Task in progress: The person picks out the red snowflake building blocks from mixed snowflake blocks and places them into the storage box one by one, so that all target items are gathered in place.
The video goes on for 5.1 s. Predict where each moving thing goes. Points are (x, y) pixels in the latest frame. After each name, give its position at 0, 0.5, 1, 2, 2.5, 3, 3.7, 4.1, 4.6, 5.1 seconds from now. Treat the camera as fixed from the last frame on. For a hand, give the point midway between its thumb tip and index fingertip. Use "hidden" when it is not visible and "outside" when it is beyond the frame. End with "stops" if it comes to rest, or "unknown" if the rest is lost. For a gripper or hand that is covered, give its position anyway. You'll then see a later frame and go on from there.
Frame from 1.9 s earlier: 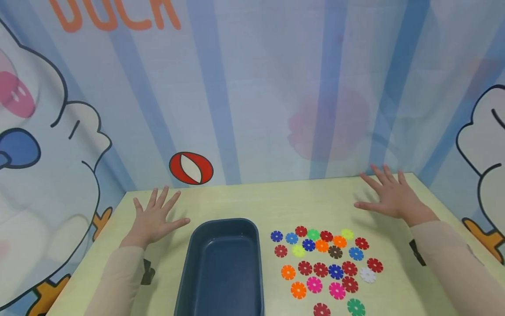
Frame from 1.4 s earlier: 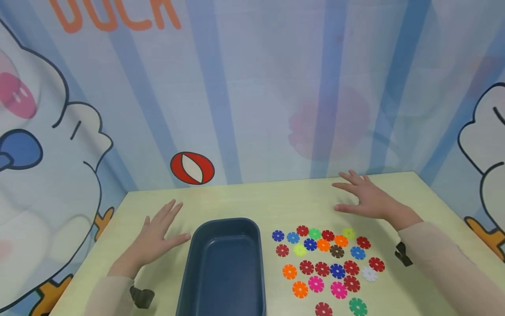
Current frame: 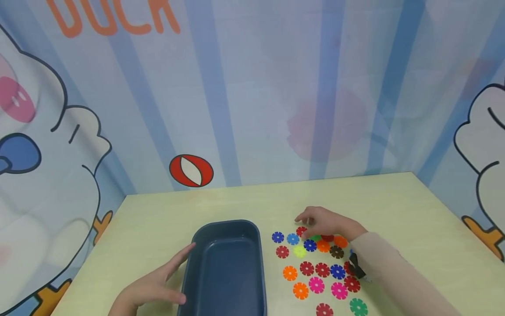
red snowflake block: (301, 232) (301, 232) (301, 231) (294, 221) (263, 227) (230, 262) (211, 299) (209, 312) (210, 315) outside
right hand: (294, 225) (294, 227) (295, 227) (290, 216) (261, 221) (230, 252) (214, 285) (213, 296) stops

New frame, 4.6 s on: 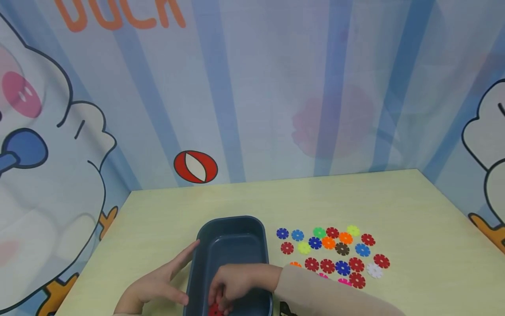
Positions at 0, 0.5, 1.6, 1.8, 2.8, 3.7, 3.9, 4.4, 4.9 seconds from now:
red snowflake block: (287, 248) (287, 248) (287, 248) (287, 248) (287, 248) (286, 248) (286, 247) (286, 238) (267, 229)
right hand: (221, 295) (220, 294) (259, 243) (269, 238) (280, 243) (281, 243) (280, 242) (282, 233) (264, 224)

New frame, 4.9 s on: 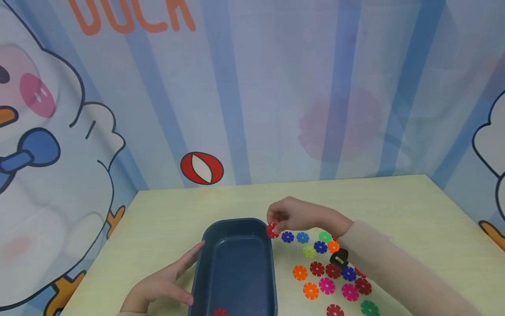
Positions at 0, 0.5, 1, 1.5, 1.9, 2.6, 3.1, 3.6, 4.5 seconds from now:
red snowflake block: (273, 231) (239, 249) (223, 273) (220, 284) (221, 290) (221, 296) stops
right hand: (270, 226) (240, 241) (226, 262) (223, 272) (227, 276) (228, 277) (239, 260) (284, 270) (323, 302)

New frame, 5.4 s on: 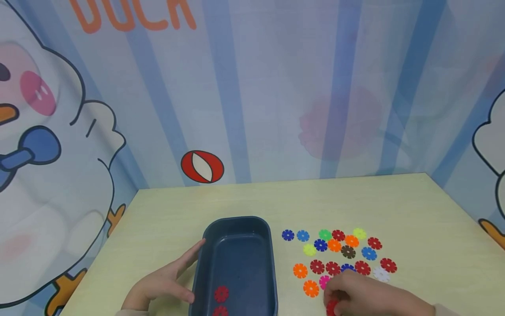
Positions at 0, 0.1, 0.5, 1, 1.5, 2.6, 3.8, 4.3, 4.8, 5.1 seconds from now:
red snowflake block: (333, 307) (332, 307) (314, 286) (278, 261) (244, 255) (223, 269) (224, 273) stops
right hand: (323, 300) (321, 296) (307, 276) (273, 254) (242, 247) (225, 259) (228, 261) (236, 244) (268, 226) (290, 222)

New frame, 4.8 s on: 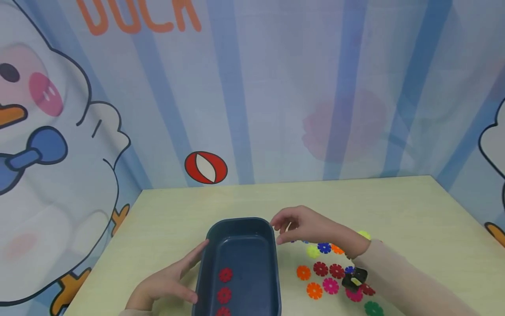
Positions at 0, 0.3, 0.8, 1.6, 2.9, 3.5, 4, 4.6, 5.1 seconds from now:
red snowflake block: (342, 237) (342, 237) (342, 237) (342, 237) (342, 235) (328, 223) (289, 220) (245, 238) (232, 244)
right hand: (271, 228) (293, 224) (317, 220) (329, 229) (332, 228) (319, 216) (283, 214) (243, 230) (231, 236)

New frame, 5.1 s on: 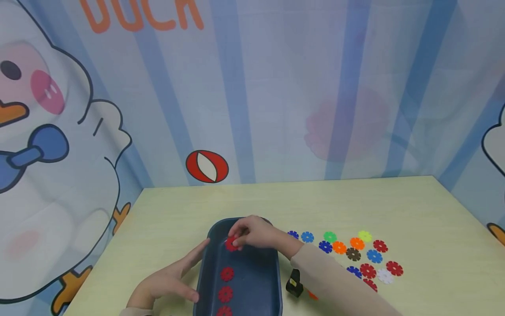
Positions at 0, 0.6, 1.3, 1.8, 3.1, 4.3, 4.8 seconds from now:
red snowflake block: (234, 243) (229, 254) (231, 257) stops
right hand: (232, 235) (231, 245) (233, 247) (231, 244) (301, 250) (310, 261) (310, 261)

